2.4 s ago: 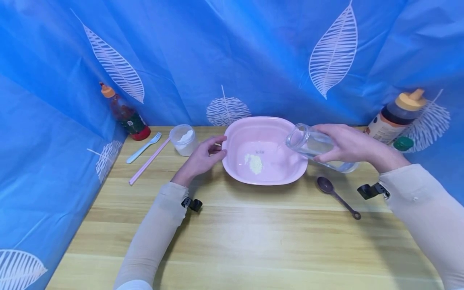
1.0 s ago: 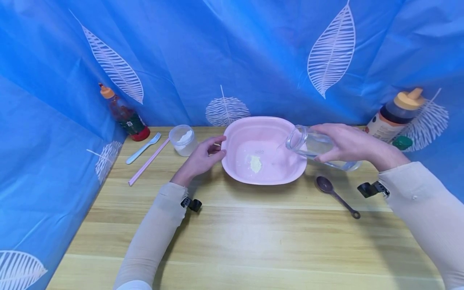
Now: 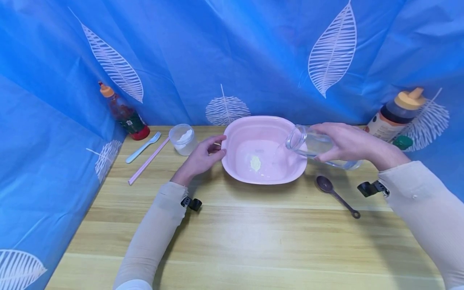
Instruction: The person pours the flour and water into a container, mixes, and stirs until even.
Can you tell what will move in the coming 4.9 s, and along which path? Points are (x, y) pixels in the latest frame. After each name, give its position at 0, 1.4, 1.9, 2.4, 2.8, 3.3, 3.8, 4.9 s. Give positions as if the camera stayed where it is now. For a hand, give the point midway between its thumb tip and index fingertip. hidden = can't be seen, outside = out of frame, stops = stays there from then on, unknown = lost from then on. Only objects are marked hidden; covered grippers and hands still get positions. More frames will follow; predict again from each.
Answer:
tall clear cup: (323, 148) (322, 147) (325, 143) (340, 136) (355, 130) (360, 129) stops
right hand: (314, 145) (314, 143) (321, 140) (337, 133) (354, 124) (363, 122) (362, 123) (365, 161)

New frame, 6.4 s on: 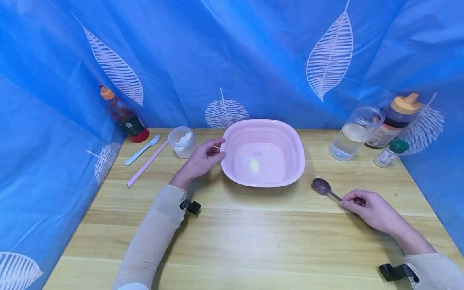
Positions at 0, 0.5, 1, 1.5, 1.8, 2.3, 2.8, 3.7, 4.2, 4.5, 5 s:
brown spoon: (334, 195) (340, 172) (306, 158) (286, 159) (281, 159) (266, 162) (272, 150) (269, 151) (261, 155) (267, 158) (284, 148)
right hand: (345, 204) (353, 182) (321, 162) (296, 157) (291, 158) (274, 160) (279, 149) (275, 151) (268, 156) (274, 156) (289, 147)

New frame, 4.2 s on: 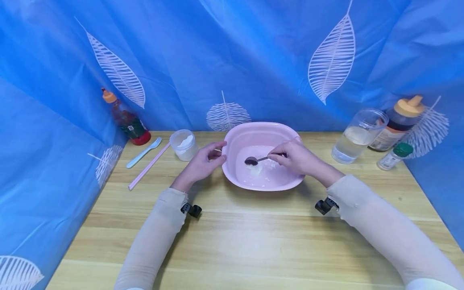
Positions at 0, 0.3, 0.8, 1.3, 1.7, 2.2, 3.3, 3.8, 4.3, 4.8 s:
brown spoon: (262, 159) (268, 161) (286, 151) (274, 166) (271, 154) (285, 149) (271, 163) (275, 152) (265, 160) (269, 169)
right hand: (270, 159) (276, 160) (291, 150) (281, 162) (278, 152) (291, 147) (278, 158) (279, 149) (270, 161) (276, 167)

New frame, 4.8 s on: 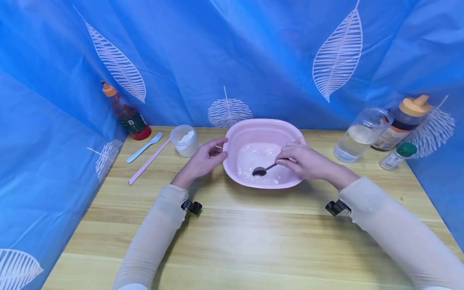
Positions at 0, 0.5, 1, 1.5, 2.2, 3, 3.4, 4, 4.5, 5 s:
brown spoon: (270, 167) (274, 153) (268, 168) (282, 155) (263, 152) (275, 161) (268, 156) (268, 152) (261, 161) (275, 156)
right hand: (277, 165) (281, 153) (276, 165) (287, 153) (269, 151) (282, 157) (276, 154) (275, 151) (270, 160) (286, 155)

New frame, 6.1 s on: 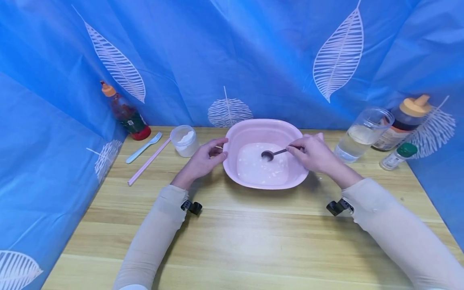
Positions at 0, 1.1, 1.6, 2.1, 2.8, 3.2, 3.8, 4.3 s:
brown spoon: (278, 152) (257, 167) (269, 154) (259, 159) (280, 146) (288, 152) (267, 151) (258, 151)
right hand: (288, 151) (265, 165) (277, 151) (267, 155) (286, 145) (295, 147) (275, 149) (265, 151)

